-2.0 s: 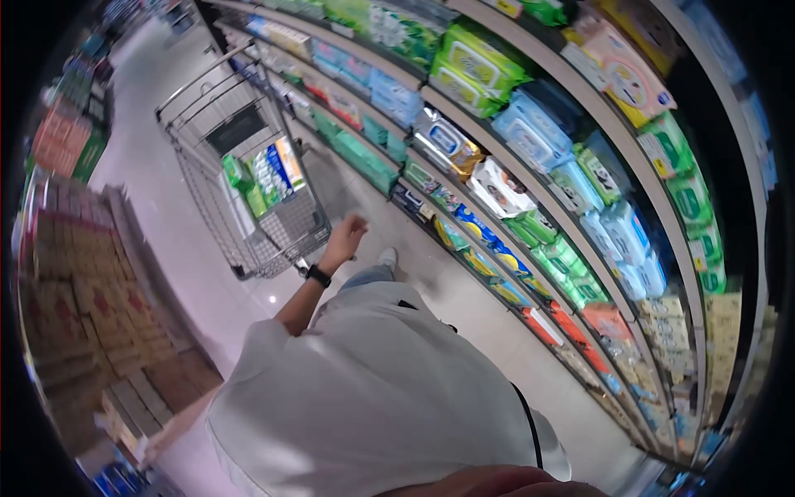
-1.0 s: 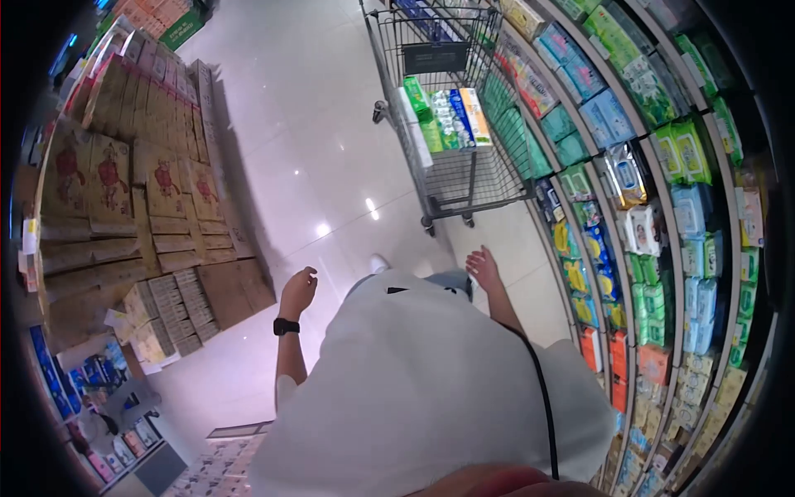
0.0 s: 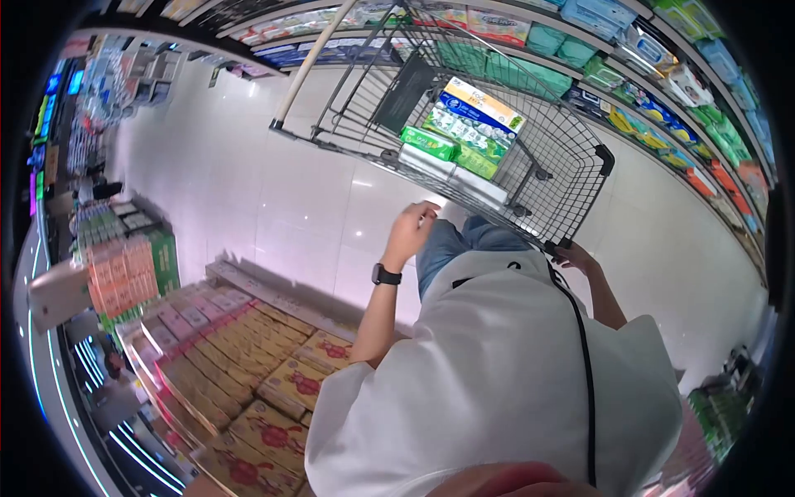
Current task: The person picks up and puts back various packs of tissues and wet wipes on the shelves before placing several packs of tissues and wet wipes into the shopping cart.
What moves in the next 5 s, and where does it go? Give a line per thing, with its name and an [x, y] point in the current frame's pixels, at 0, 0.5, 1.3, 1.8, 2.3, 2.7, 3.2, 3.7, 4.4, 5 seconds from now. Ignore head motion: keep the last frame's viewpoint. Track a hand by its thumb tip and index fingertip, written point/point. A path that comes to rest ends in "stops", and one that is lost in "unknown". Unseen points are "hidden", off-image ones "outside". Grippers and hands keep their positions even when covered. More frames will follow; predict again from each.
metal shopping cart: [453, 143] [454, 126] [464, 92] stops
green wet wipes pack: [429, 143] [429, 140] [431, 148] [554, 128] [660, 275] [678, 229] hidden hidden hidden hidden
left hand: [433, 216]/[440, 210] [420, 144]/[426, 128] [429, 124]/[428, 135] [521, 115]/[531, 110] [671, 266]/[663, 247] [697, 222]/[683, 218] unknown
right hand: [556, 248]/[555, 250] [549, 248]/[558, 247] [444, 124]/[451, 140] [580, 131]/[602, 116] [679, 295]/[684, 295] [701, 244]/[698, 246] unknown

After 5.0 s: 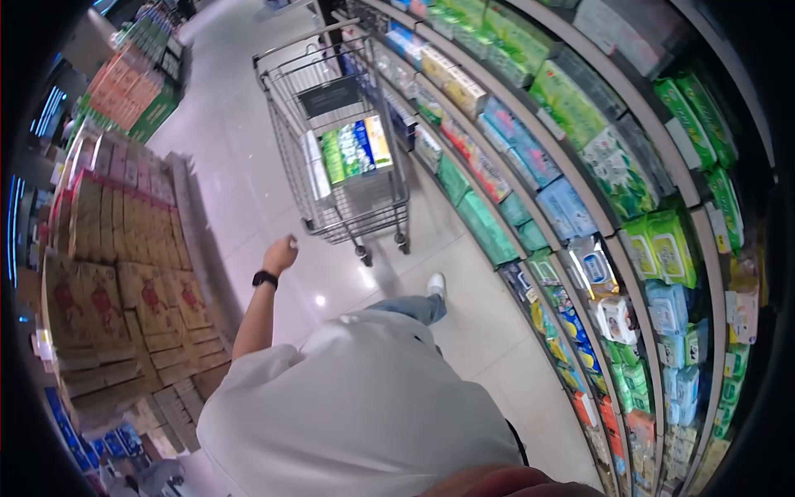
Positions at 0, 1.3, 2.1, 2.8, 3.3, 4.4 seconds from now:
metal shopping cart: [342, 149] [315, 123] [330, 116] stops
white and pink face towel pack: [316, 164] [316, 164] [317, 161] [316, 126] [279, 113] [415, 276]
left hand: [296, 249]/[296, 241] [307, 142]/[310, 142] [323, 158]/[318, 161] [295, 108]/[306, 114] [250, 101]/[271, 96] [390, 229]/[427, 212]
right hand: [454, 382]/[450, 386] [324, 198]/[325, 209] [338, 193]/[338, 200] [304, 137]/[321, 145] [249, 119]/[286, 134] [438, 311]/[454, 289]

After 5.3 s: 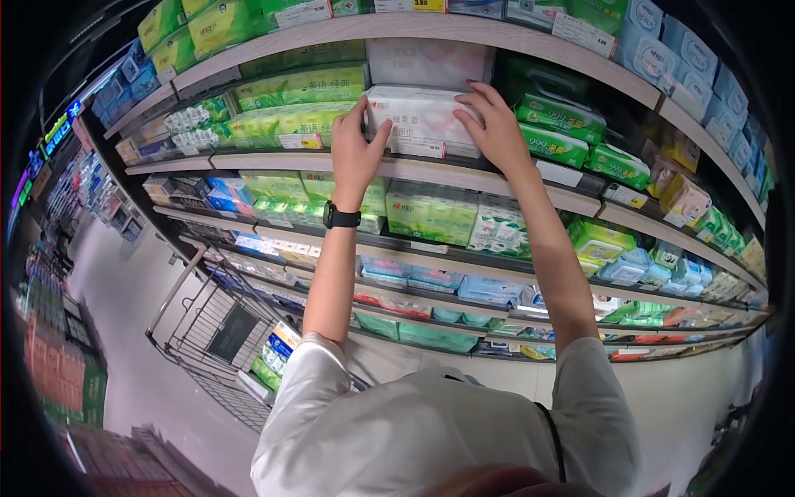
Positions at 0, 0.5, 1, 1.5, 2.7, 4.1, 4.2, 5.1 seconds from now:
metal shopping cart: [238, 342] [270, 369] [271, 390] [274, 385] [262, 358] stops
white and pink face towel pack: [255, 388] [255, 388] [255, 388] [255, 388] [266, 392] outside outside [465, 333]
left hand: [385, 126]/[367, 104] [316, 446]/[312, 432] [343, 471]/[329, 452] [244, 445]/[248, 438] [259, 385]/[253, 377] [289, 490]/outside [296, 491]/outside [413, 334]/[404, 289]
right hand: [461, 114]/[463, 99] [498, 404]/[494, 403] [457, 471]/[456, 469] [357, 442]/[373, 426] [287, 396]/[293, 403] outside outside [496, 366]/[520, 322]

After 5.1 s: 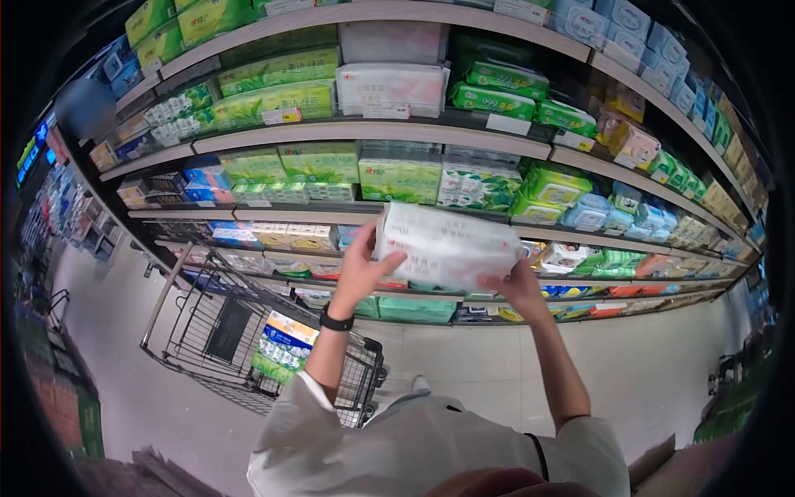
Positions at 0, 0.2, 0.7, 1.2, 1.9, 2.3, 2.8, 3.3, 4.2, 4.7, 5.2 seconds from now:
metal shopping cart: [258, 338] [258, 338] [258, 338] [258, 338] [273, 353] [272, 370] [257, 366] [234, 356] [246, 334] [257, 334] [257, 334]
white and pink face towel pack: [447, 248] [437, 108] [396, 51] [509, 103] stops
long light green tissue pack: [273, 369] [273, 369] [273, 369] [273, 369] [273, 369] [273, 369] [273, 369] [273, 369] [273, 369] [278, 367] [274, 347]
left hand: [402, 256]/[389, 219] [381, 131]/[355, 84] [364, 57]/[341, 44] [343, 319]/[339, 316] [329, 423]/[325, 424] [319, 448]/[317, 434] [229, 408]/[228, 395] [220, 398]/[218, 393] [235, 371]/[232, 381] [261, 355]/[257, 353] [247, 335]/[243, 328]
right hand: [480, 281]/[494, 242] [483, 146]/[514, 90] [442, 63]/[455, 49] [512, 299]/[507, 299] [500, 444]/[494, 443] outside [359, 443]/[369, 439] [337, 431]/[354, 429] [334, 397]/[345, 403] [291, 367]/[304, 374] [302, 363]/[318, 359]

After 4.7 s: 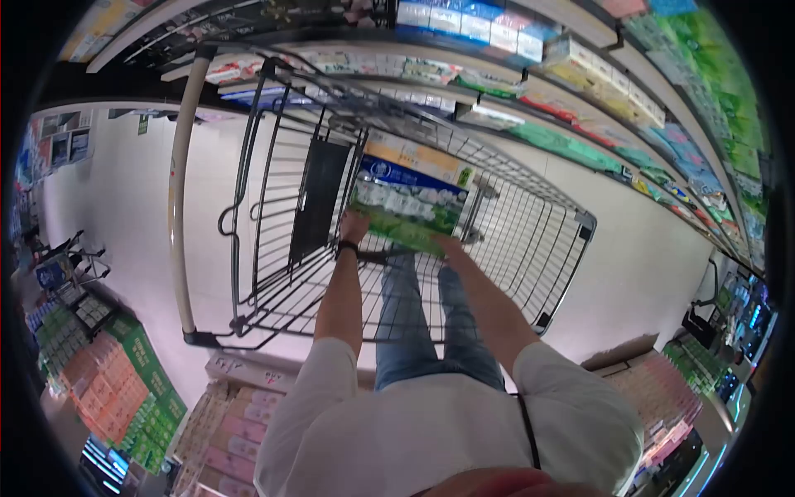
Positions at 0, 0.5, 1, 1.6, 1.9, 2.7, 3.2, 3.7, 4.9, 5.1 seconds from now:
metal shopping cart: [391, 211] [391, 211] [391, 211] [391, 211] [391, 211] [391, 211] [391, 211] [391, 211] [395, 250] [392, 245]
long light green tissue pack: [400, 232] [444, 245] [652, 336] [702, 366] [705, 314] hidden hidden hidden hidden hidden
left hand: [369, 217]/[355, 210] [400, 239]/[378, 219] [630, 378]/[646, 360] [690, 424]/[711, 406] [701, 363]/[718, 340] unknown
right hand: [430, 237]/[442, 239] [491, 265]/[504, 249] [659, 329]/[666, 318] [702, 371]/[707, 360] [707, 335]/[712, 322] unknown

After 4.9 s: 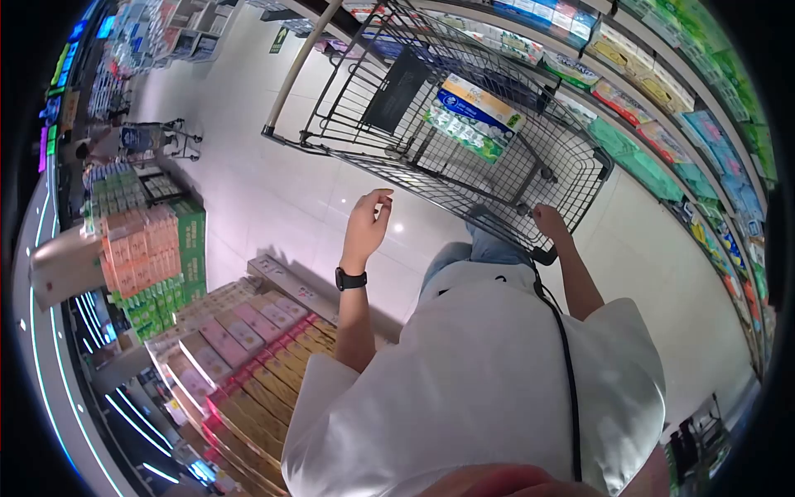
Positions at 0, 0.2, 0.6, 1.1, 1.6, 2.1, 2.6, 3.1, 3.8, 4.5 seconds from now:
metal shopping cart: [453, 124] [453, 120] [443, 109] stops
long white tissue pack with green leaves: [465, 130] [465, 130] [465, 129] [464, 137] [468, 147] [500, 129] [641, 230] [701, 221] hidden hidden
left hand: [387, 204]/[391, 192] [386, 170]/[391, 159] [432, 121]/[431, 113] [430, 126]/[429, 109] [435, 121]/[437, 122] [460, 109]/[452, 102] [600, 237]/[605, 180] [679, 262]/[692, 190] unknown
right hand: [534, 213]/[535, 212] [528, 205]/[529, 207] [507, 188]/[506, 190] [487, 148]/[493, 150] [497, 152]/[500, 155] [547, 144]/[554, 146] [663, 321]/[677, 306] [712, 318]/[721, 304] unknown

